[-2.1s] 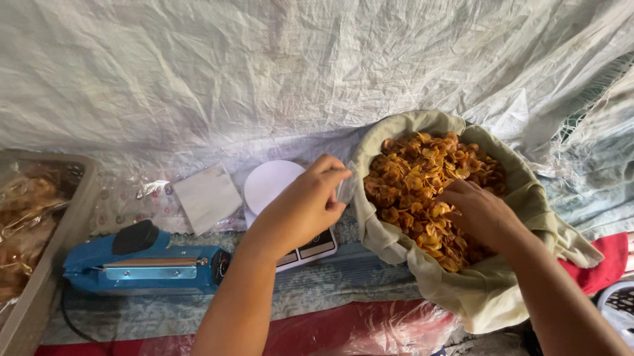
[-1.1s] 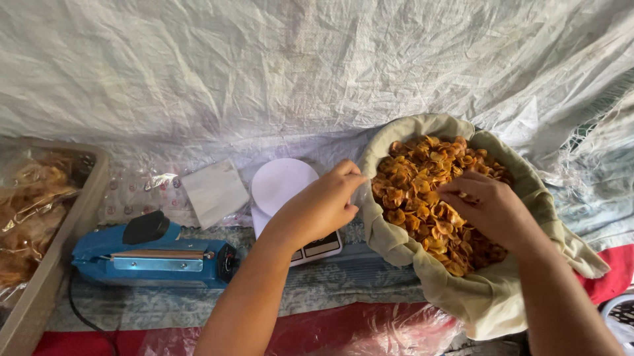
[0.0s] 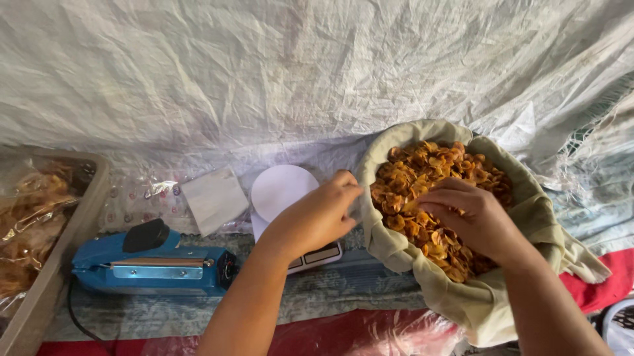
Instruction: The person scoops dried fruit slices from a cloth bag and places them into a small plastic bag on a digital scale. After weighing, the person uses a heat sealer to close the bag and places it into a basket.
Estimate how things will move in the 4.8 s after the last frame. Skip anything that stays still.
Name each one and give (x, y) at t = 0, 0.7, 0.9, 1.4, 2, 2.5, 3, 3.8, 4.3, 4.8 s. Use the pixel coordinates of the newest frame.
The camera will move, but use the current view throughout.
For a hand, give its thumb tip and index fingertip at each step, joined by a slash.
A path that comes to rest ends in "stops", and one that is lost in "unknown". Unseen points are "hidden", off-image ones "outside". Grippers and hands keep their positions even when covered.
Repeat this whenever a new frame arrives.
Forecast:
small clear plastic bag: (360, 206) (340, 195) (342, 194) (348, 196) (354, 199) (348, 195) (357, 203) (353, 197) (362, 197) (359, 194)
left hand: (354, 222)/(362, 194) (336, 215)/(344, 183) (335, 212)/(344, 182) (340, 214)/(348, 182) (348, 218)/(355, 191) (340, 217)/(346, 183) (347, 218)/(358, 189) (344, 201)/(355, 189) (354, 199)/(367, 181) (348, 198)/(361, 178)
right hand: (425, 210)/(417, 201) (433, 161)/(428, 154) (443, 214)/(467, 184) (482, 162)/(480, 155) (422, 183)/(414, 175) (429, 187)/(423, 178) (432, 192)/(432, 183) (450, 226)/(449, 214) (419, 193)/(414, 183) (440, 186)/(437, 180)

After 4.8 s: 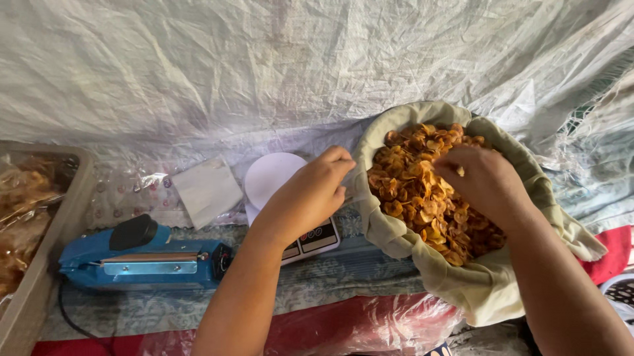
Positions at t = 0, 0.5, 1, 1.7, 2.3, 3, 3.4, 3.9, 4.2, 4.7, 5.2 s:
pinch of dried fruit slices: hidden hidden hidden (441, 170) (351, 181) hidden hidden hidden hidden hidden hidden
pinch of dried fruit slices: hidden hidden hidden hidden hidden (428, 179) (350, 191) hidden hidden hidden hidden
left hand: (341, 187)/(354, 166) (347, 193)/(358, 174) (345, 195)/(356, 171) (345, 194)/(358, 172) (347, 200)/(348, 183) (342, 195)/(352, 175) (346, 201)/(344, 192) (344, 195)/(348, 179) (344, 195)/(351, 178) (345, 200)/(349, 186) (347, 192)/(355, 172)
right hand: (434, 172)/(432, 166) (437, 173)/(435, 163) (429, 165)/(426, 157) (442, 163)/(446, 167) (367, 185)/(352, 179) (435, 182)/(435, 174) (371, 199)/(353, 189) (421, 185)/(431, 178) (432, 173)/(428, 169) (393, 175)/(376, 167) (446, 170)/(447, 163)

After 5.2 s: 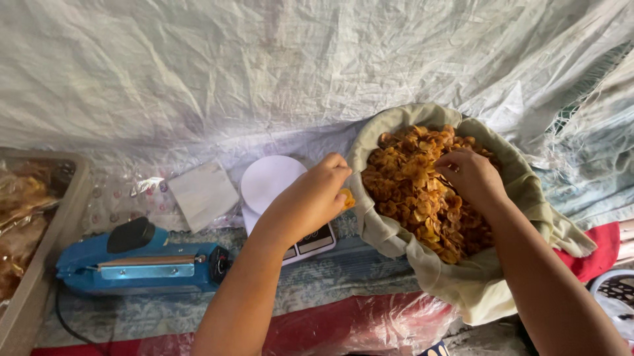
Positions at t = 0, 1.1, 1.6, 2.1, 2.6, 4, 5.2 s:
left hand: (342, 194)/(351, 174) (342, 194)/(349, 179) (352, 205)/(354, 187) (347, 197)/(354, 173) (343, 199)/(351, 179) (342, 197)/(346, 177) (350, 206)/(353, 193)
right hand: (439, 171)/(440, 165) (432, 181)/(429, 173) (372, 189)/(358, 169) (422, 179)/(423, 173) (423, 175)/(423, 168) (432, 179)/(429, 175) (415, 189)/(405, 176)

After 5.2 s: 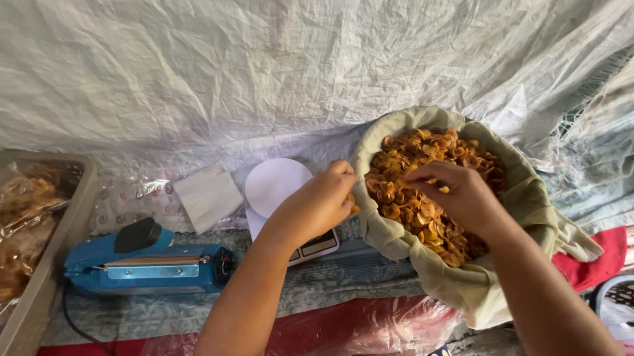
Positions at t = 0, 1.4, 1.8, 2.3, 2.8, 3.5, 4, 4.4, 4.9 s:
small clear plastic bag: (354, 200) (350, 201) (348, 195) (353, 201) (348, 197) (346, 201) (335, 192) (340, 193) (345, 196)
left hand: (349, 206)/(352, 193) (353, 210)/(347, 194) (342, 196)/(350, 177) (349, 204)/(351, 192) (341, 200)/(349, 178) (347, 210)/(344, 189) (329, 202)/(332, 178) (330, 194)/(342, 169) (335, 199)/(350, 169)
right hand: (413, 188)/(404, 176) (391, 196)/(375, 180) (422, 203)/(422, 197) (424, 186)/(410, 171) (404, 194)/(397, 186) (377, 204)/(363, 192) (382, 196)/(364, 185) (417, 211)/(415, 208) (413, 210)/(414, 205)

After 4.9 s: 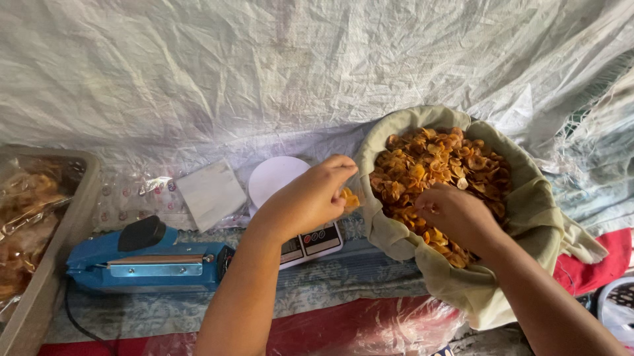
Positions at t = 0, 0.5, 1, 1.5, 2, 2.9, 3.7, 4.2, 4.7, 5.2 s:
small clear plastic bag: (350, 196) (348, 199) (346, 198) (341, 186) (341, 187) (350, 190) (350, 194) (352, 203) (342, 193) (341, 195)
left hand: (339, 199)/(354, 169) (353, 210)/(352, 186) (350, 213)/(345, 192) (334, 201)/(346, 167) (333, 196)/(346, 167) (340, 200)/(355, 170) (342, 202)/(356, 173) (343, 219)/(342, 206) (333, 203)/(347, 173) (334, 207)/(346, 174)
right hand: (417, 211)/(418, 206) (366, 191)/(364, 182) (372, 200)/(350, 186) (482, 150)/(477, 140) (479, 172)/(468, 167) (459, 189)/(468, 181) (441, 184)/(442, 177) (382, 209)/(362, 200) (436, 159)/(436, 154) (430, 164)/(425, 150)

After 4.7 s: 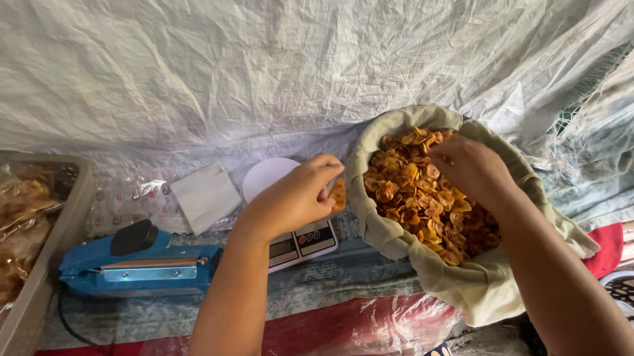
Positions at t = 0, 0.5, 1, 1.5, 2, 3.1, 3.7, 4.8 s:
small clear plastic bag: (338, 193) (337, 195) (325, 206) (336, 186) (323, 173) (319, 148) (320, 173) (315, 177)
left hand: (330, 203)/(343, 174) (331, 207)/(342, 174) (322, 219)/(328, 193) (321, 173)/(316, 175) (311, 146)/(308, 139) (325, 167)/(330, 160) (306, 183)/(313, 157) (305, 192)/(317, 173)
right hand: (431, 158)/(431, 154) (425, 163)/(419, 149) (357, 202)/(324, 197) (349, 176)/(350, 169) (350, 172)/(352, 167) (336, 125)/(339, 119) (347, 159)/(344, 151) (353, 151)/(343, 147)

